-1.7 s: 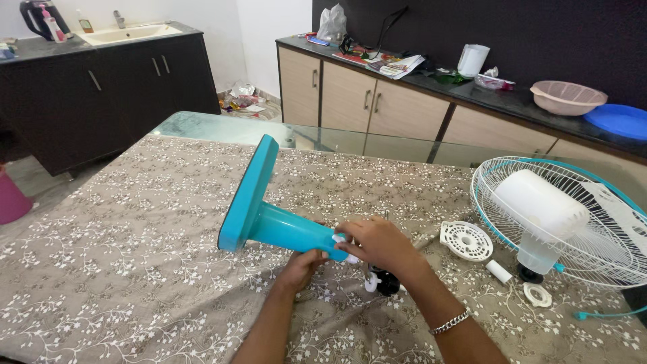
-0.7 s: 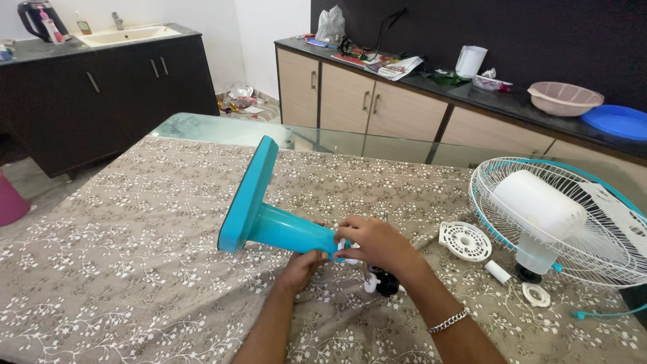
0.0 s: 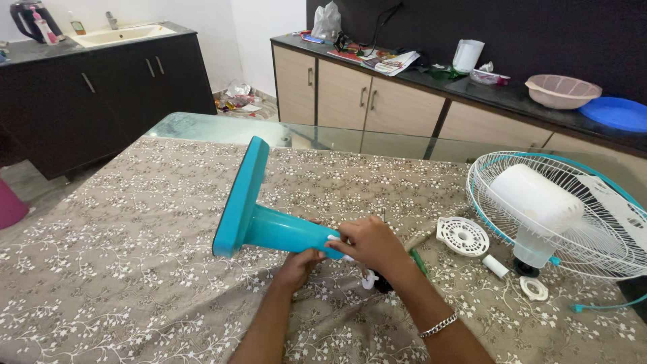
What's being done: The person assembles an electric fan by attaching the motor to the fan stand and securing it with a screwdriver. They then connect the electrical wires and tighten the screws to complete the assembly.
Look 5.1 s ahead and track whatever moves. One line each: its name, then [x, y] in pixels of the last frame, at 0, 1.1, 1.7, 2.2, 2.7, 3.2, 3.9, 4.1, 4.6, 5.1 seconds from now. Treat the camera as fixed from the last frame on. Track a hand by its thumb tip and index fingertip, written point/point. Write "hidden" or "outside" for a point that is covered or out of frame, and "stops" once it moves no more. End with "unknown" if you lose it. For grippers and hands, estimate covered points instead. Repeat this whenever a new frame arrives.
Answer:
teal fan stand: [260, 220] [260, 212] [261, 217] [267, 206] [255, 199] [253, 217] [255, 226] [256, 226] [254, 219] [249, 222]
metal fan motor: [380, 282] [380, 282] [380, 282] [384, 258] [389, 232] [391, 229] [386, 254] [363, 264] stops
green-handled screwdriver: [419, 262] [419, 262] [419, 262] [419, 262] [419, 262] [419, 262] [419, 262] [421, 255] [409, 215] [349, 228]
left hand: [320, 252]/[323, 234] [315, 242]/[318, 219] [315, 238]/[316, 218] [317, 236]/[311, 225] [301, 219]/[306, 211] [320, 211]/[318, 217] [305, 225]/[302, 212] [308, 225]/[308, 211] [305, 228]/[309, 218] [303, 231]/[307, 220]
right hand: [330, 248]/[344, 240] [327, 246]/[333, 224] [374, 199]/[396, 192] [386, 218]/[382, 221] [403, 198]/[395, 194] [397, 230]/[391, 222] [381, 291]/[383, 277] [414, 261]/[425, 251] [406, 220]/[401, 215] [349, 232]/[348, 225]

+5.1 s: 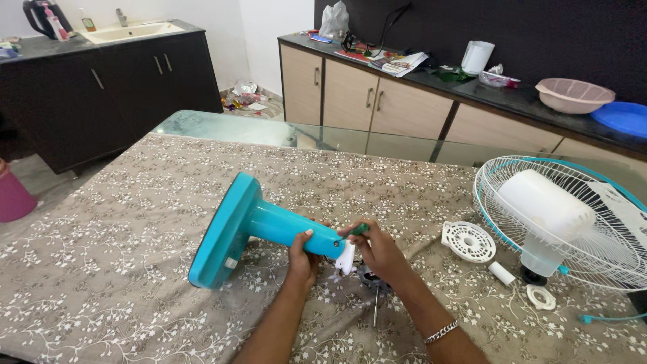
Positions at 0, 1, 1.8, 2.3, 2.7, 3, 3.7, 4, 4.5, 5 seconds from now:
green-handled screwdriver: [356, 232] [343, 238] [346, 231] [345, 237] [345, 239] [345, 237] [346, 240] [343, 240] [345, 238] [345, 235]
right hand: [355, 235]/[354, 227] [344, 243]/[338, 231] [350, 240]/[345, 223] [345, 239]/[342, 224] [342, 243]/[340, 228] [347, 240]/[344, 223] [351, 247]/[345, 225] [342, 246]/[341, 229] [347, 246]/[342, 226] [351, 241]/[342, 223]

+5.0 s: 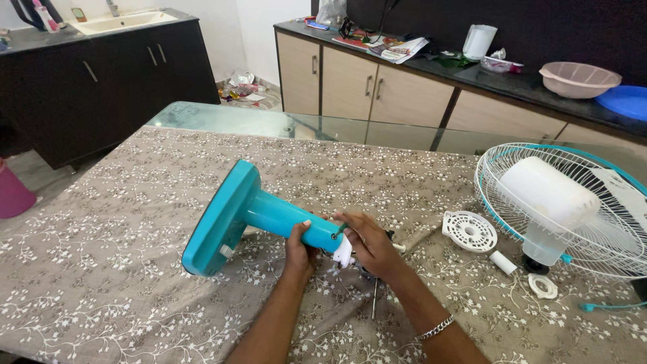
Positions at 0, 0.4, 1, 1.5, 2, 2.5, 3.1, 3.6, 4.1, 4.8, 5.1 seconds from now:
right hand: [349, 233]/[340, 216] [341, 236]/[339, 223] [346, 232]/[345, 217] [344, 233]/[342, 206] [345, 230]/[341, 208] [348, 230]/[349, 211] [354, 230]/[346, 208] [338, 228]/[340, 210] [350, 230]/[343, 203] [346, 223]/[348, 206] [352, 231]/[342, 211]

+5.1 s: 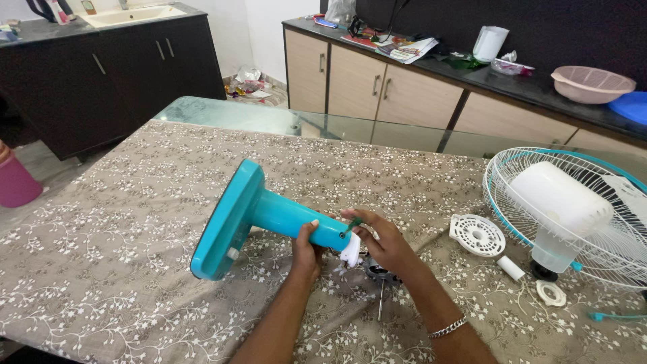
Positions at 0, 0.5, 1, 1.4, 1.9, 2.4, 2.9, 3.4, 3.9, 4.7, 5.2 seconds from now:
metal fan motor: [379, 270] [379, 270] [379, 270] [379, 270] [379, 270] [379, 270] [379, 270] [379, 270] [397, 268] [401, 257] [402, 254]
green-handled screwdriver: [354, 223] [356, 221] [353, 221] [352, 221] [355, 220] [377, 208] [449, 246] [449, 256] stops
left hand: [315, 223]/[318, 215] [315, 223]/[317, 215] [315, 225]/[316, 215] [315, 224]/[318, 216] [315, 222]/[313, 215] [314, 222]/[316, 214] [313, 222]/[311, 217] [313, 218]/[306, 218] [313, 215]/[301, 214] [306, 212]/[303, 217] [312, 232]/[297, 243]
right hand: [359, 231]/[350, 211] [357, 229]/[354, 216] [355, 230]/[353, 203] [354, 232]/[348, 213] [350, 229]/[350, 215] [367, 212]/[373, 195] [434, 248]/[435, 239] [408, 279]/[411, 248] [376, 295]/[388, 246] [379, 269]/[395, 226] [378, 267]/[394, 223]

